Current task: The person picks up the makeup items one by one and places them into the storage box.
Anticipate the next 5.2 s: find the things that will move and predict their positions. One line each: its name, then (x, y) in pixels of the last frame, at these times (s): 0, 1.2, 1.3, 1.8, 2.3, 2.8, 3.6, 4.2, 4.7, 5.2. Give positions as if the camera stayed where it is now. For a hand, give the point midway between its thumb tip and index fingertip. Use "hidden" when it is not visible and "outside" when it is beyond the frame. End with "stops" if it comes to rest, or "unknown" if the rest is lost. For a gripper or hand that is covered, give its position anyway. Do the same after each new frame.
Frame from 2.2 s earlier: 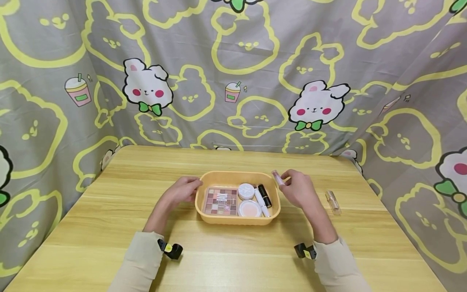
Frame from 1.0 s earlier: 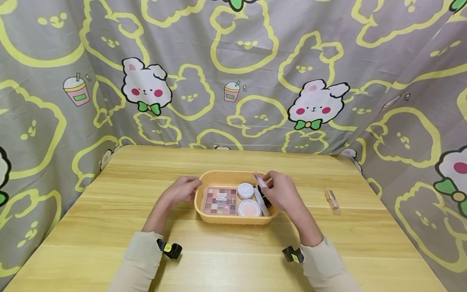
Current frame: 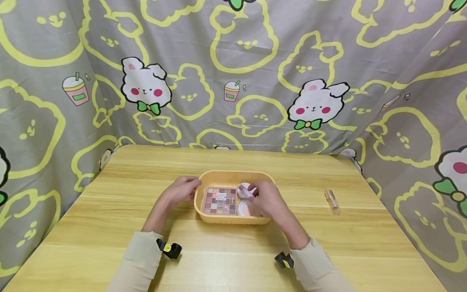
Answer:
pink lip gloss tube: (246, 193) (244, 199) (244, 199) (243, 200) (243, 201) (243, 202) stops
right hand: (249, 197) (243, 202) (243, 202) (247, 204) (248, 203) (248, 203) (248, 201) (252, 192) (256, 189) (262, 185)

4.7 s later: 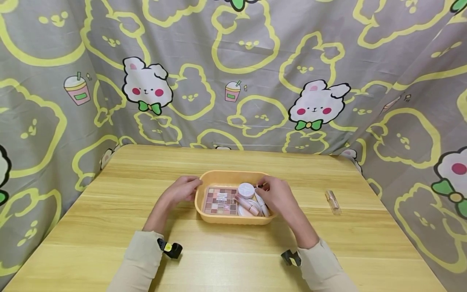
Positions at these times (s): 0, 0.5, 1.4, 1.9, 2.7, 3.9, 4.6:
right hand: (257, 189) (263, 185) (275, 180) (283, 177) (304, 172) (327, 179) (334, 185)

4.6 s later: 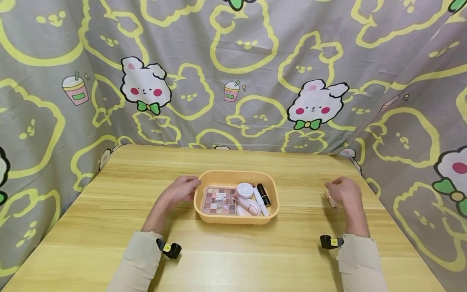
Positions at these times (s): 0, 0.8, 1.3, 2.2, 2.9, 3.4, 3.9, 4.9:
clear and gold lipstick: (331, 200) (331, 200) (331, 200) (330, 197) (329, 197) (329, 197) (327, 194) (321, 190)
right hand: (333, 185) (334, 194) (332, 198) (335, 201) stops

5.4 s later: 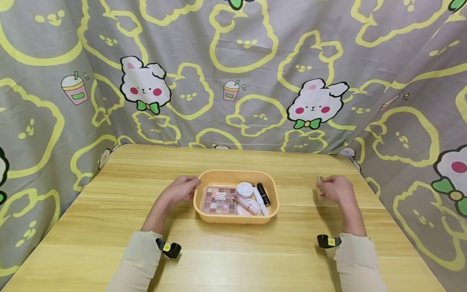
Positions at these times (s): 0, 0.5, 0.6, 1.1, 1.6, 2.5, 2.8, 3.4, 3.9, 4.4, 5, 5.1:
clear and gold lipstick: (320, 187) (313, 183) (310, 183) (307, 181) (304, 178) (289, 178) (285, 179) (275, 178) (265, 181) (259, 184) (248, 191) (246, 191)
right hand: (322, 185) (314, 183) (312, 182) (308, 180) (304, 177) (290, 178) (285, 179) (276, 179) (266, 183) (259, 187) (249, 194) (246, 195)

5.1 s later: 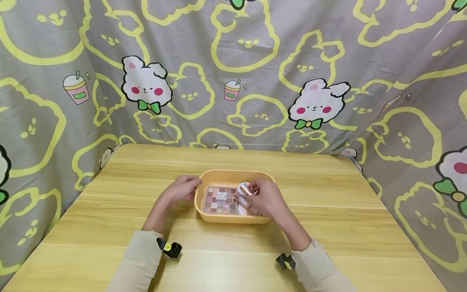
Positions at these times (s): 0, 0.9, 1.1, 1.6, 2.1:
clear and gold lipstick: (247, 191) (240, 200) stops
right hand: (247, 195) (241, 205) stops

